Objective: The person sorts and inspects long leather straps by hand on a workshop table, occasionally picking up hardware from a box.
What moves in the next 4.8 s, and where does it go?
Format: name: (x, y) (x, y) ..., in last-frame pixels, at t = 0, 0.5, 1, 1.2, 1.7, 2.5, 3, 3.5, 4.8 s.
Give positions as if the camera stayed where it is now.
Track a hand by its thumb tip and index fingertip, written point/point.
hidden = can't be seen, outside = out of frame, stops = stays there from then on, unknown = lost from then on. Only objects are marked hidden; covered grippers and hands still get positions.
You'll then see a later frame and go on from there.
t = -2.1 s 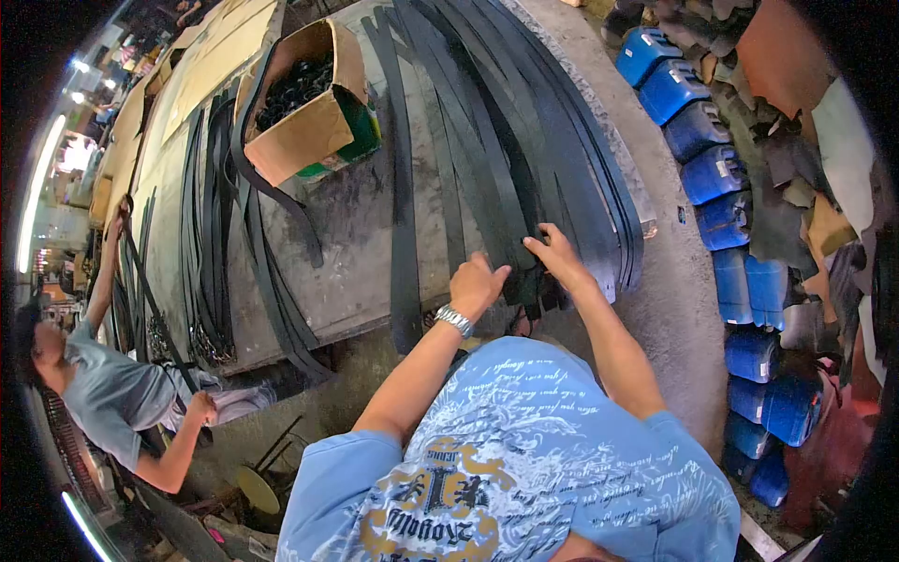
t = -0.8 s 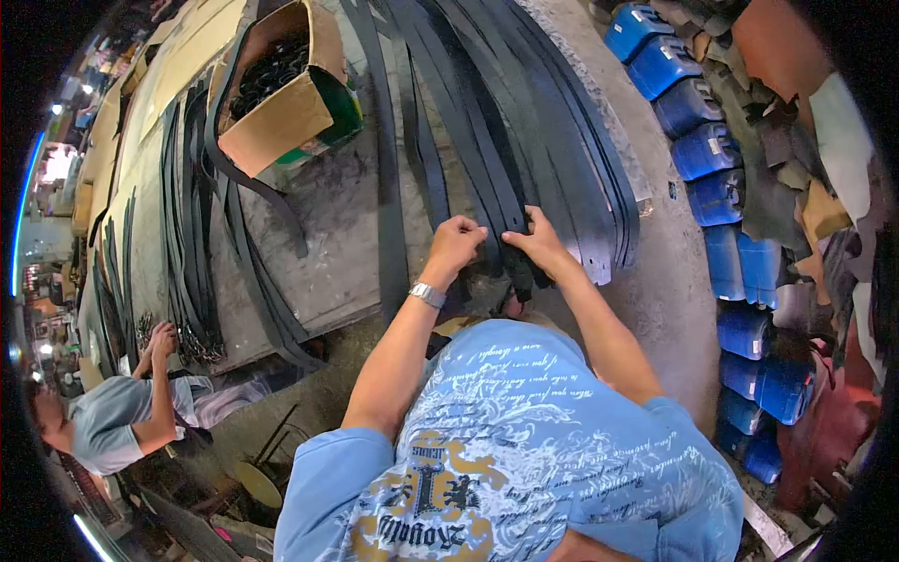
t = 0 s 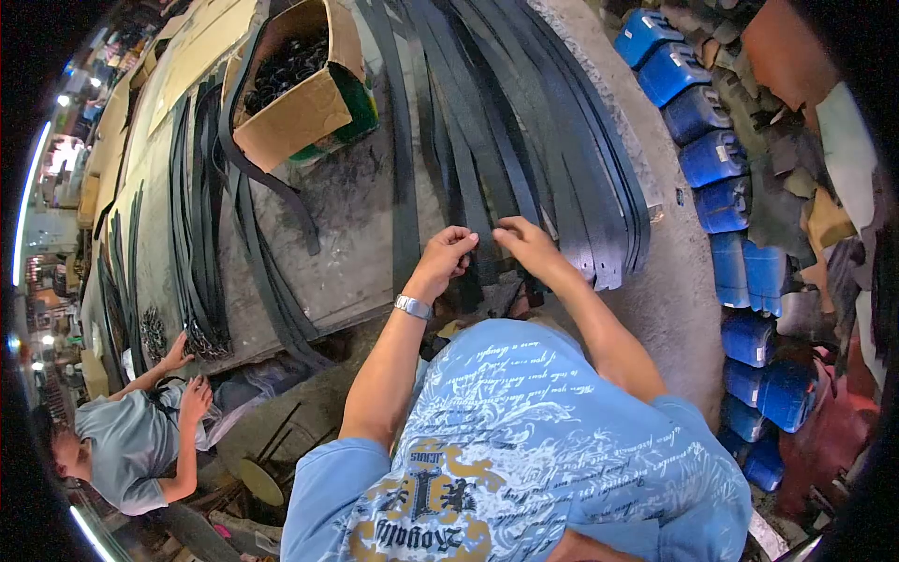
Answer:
long black leather strap: (461, 140) (458, 161) (455, 161) (453, 165) (452, 170) (458, 171) (459, 163) (463, 160) (332, 229)
left hand: (475, 236)/(473, 239) (470, 275)/(472, 239) (458, 263)/(464, 252) (463, 274)/(467, 262) (461, 280)/(467, 273) (462, 273)/(466, 271) (465, 245)/(467, 239) (475, 244)/(465, 226) (432, 478)/(426, 469)
right hand: (497, 235)/(503, 222) (480, 221)/(484, 220) (477, 221)/(483, 221) (472, 219)/(480, 218) (467, 221)/(476, 221) (468, 225)/(476, 225) (467, 231)/(472, 236) (482, 213)/(477, 225) outside

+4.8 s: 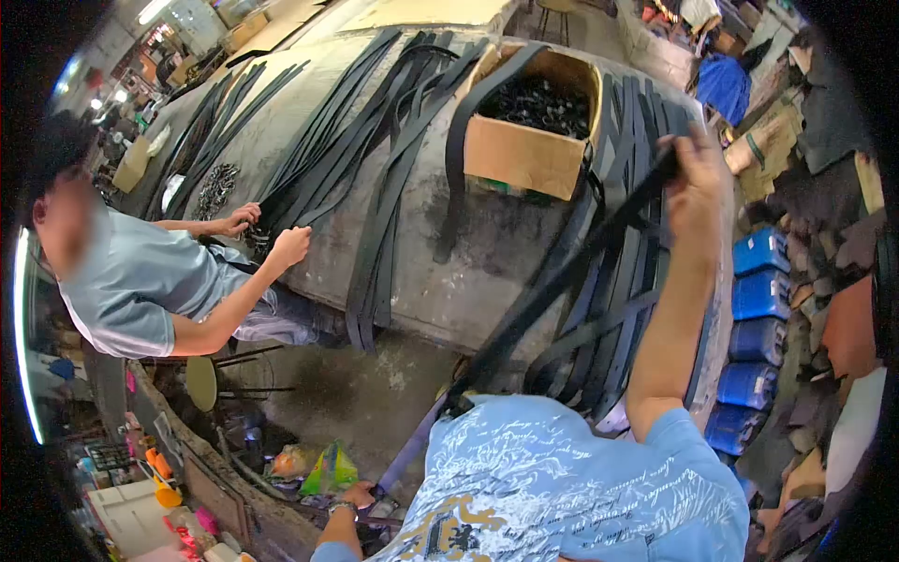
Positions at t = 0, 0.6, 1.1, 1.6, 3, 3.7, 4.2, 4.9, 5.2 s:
long black leather strap: (551, 291) (345, 146) (420, 181) (442, 218) (442, 234) stops
long black textured leather strap: (655, 236) (655, 236) (655, 236) (655, 236) (727, 342) (733, 349) (699, 328) (659, 324) (651, 320)
left hand: (374, 500)/(373, 488) (348, 402)/(351, 390) (397, 318)/(399, 305) (421, 308)/(427, 317) (575, 386)/(565, 381) (566, 400)/(557, 400) (532, 384)/(527, 379) (468, 312)/(505, 347) (466, 313)/(505, 346)

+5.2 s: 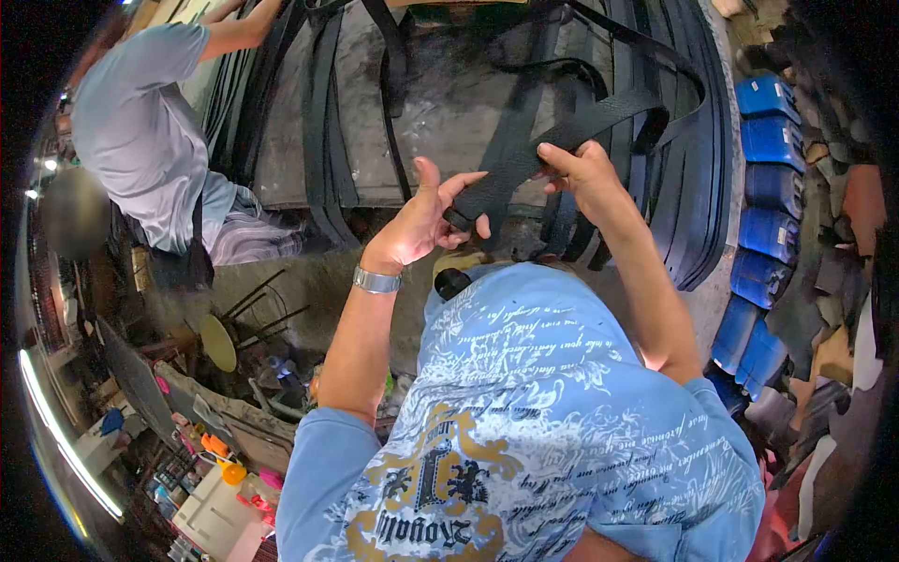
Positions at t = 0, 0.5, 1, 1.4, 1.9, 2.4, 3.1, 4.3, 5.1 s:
long black textured leather strap: (688, 91) (691, 87) (669, 96) (623, 95) (599, 79) (603, 94) (599, 85) (618, 74) outside
left hand: (417, 152)/(488, 185) (492, 213)/(499, 207) (396, 311)/(394, 320) (342, 285)/(346, 286) (624, 176)/(622, 160) (621, 192)/(619, 174) (618, 190)/(618, 165) (517, 253)/(513, 256) (384, 263)/(383, 264)
right hand: (542, 147)/(534, 152) (537, 159)/(533, 165) (630, 115)/(624, 115) (654, 112)/(648, 108) (632, 196)/(636, 185) (627, 202)/(634, 195) (622, 200)/(632, 193) (644, 53)/(644, 39) unknown

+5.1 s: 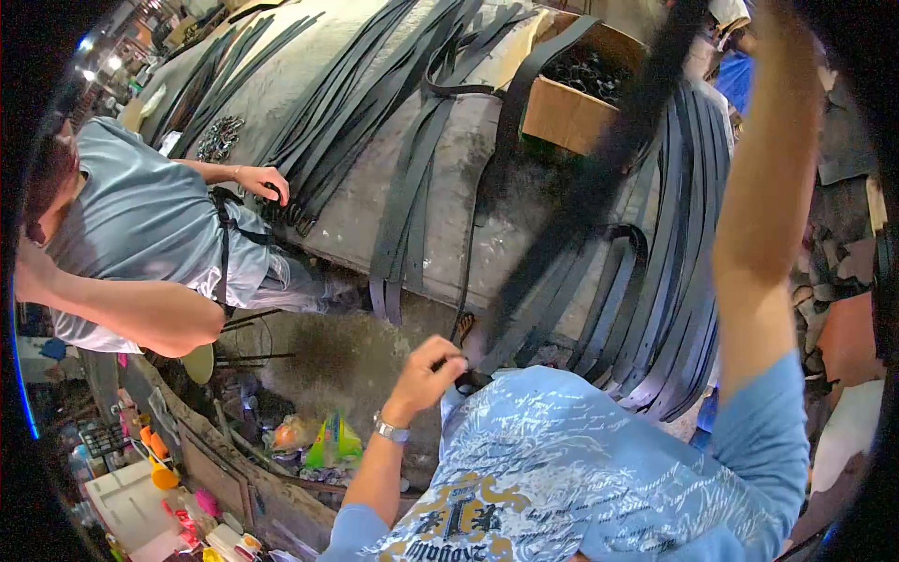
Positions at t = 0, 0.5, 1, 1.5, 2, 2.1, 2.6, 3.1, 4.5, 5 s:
long black textured leather strap: (618, 148) (450, 138) (450, 138) (450, 138) hidden hidden hidden hidden hidden hidden
small black belt loops: hidden hidden hidden hidden hidden hidden hidden hidden (603, 69) (614, 291)
left hand: (460, 359)/(456, 358) (428, 255)/(421, 257) (530, 322)/(519, 305) (534, 309)/(520, 312) (543, 238)/(538, 236) (582, 177)/(583, 170) (580, 72)/(577, 71) (614, 69)/(591, 59) (613, 75)/(598, 69) (629, 285)/(623, 285)

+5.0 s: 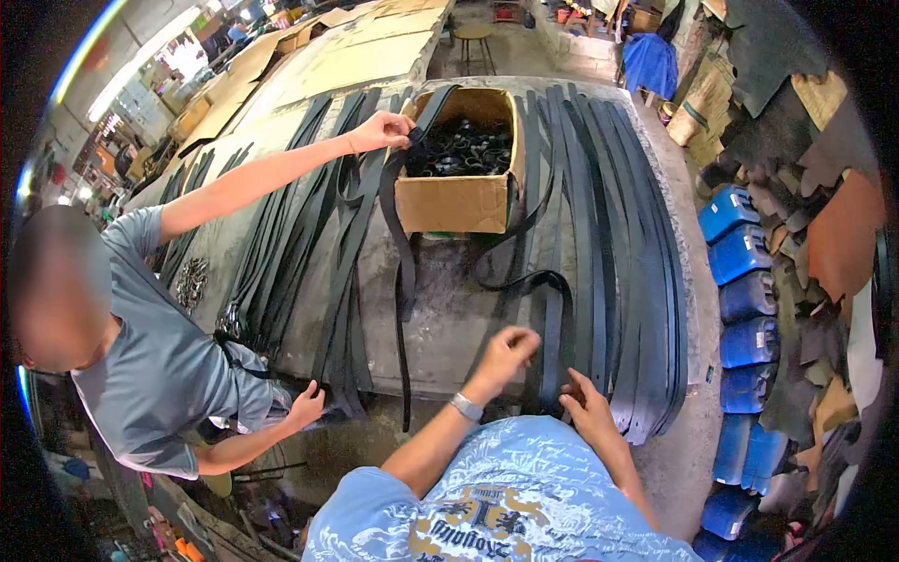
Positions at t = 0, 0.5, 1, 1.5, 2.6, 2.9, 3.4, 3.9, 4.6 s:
small black belt loops: (525, 347) (534, 383) (467, 378) (417, 359) (402, 327) (431, 337) (465, 351) (469, 351) (466, 328)
left hand: (536, 337)/(535, 338) (547, 381)/(539, 383) (472, 370)/(477, 360) (419, 359)/(417, 346) (398, 332)/(398, 320) (426, 338)/(431, 326) (472, 350)/(474, 342) (473, 351)/(471, 345) (459, 325)/(459, 314)
right hand: (564, 399)/(571, 373) (545, 397)/(544, 377) (521, 219)/(519, 202) (478, 163)/(479, 154) (412, 328)/(408, 316) (446, 339)/(444, 325) (478, 365)/(476, 341) (479, 367)/(476, 336) (459, 161)/(468, 113)

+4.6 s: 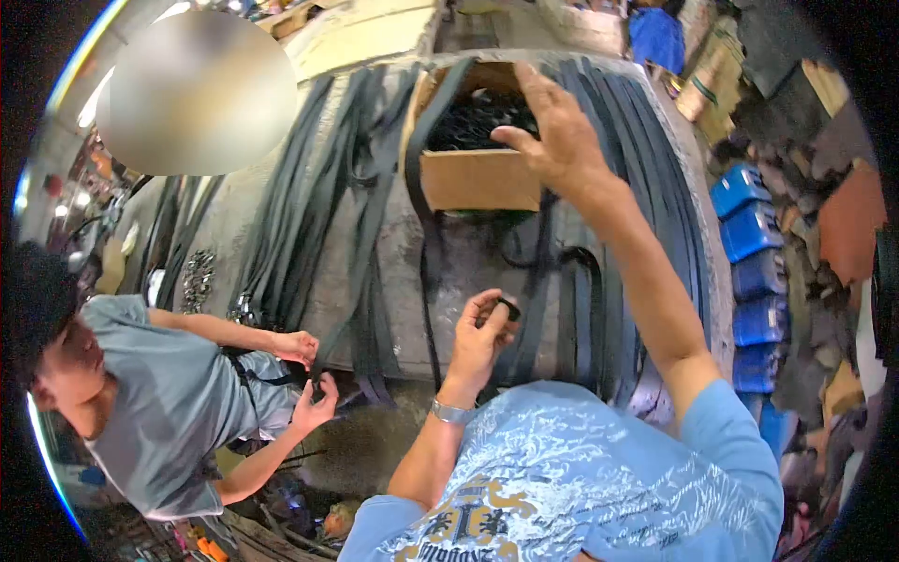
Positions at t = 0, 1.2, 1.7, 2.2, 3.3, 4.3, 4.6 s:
small black belt loops: (507, 309) (594, 331) (584, 323) (595, 321) (600, 338) (608, 346) (631, 364)
left hand: (500, 307)/(498, 294) (588, 330)/(587, 326) (583, 316)/(583, 320) (593, 325)/(596, 310) (601, 340)/(600, 331) (608, 347)/(602, 347) (635, 368)/(631, 366)
right hand: (508, 132)/(518, 80) (602, 342)/(605, 326) (591, 334)/(593, 317) (600, 332)/(604, 317) (607, 348)/(606, 333) (618, 345)/(618, 333) (643, 369)/(637, 363)

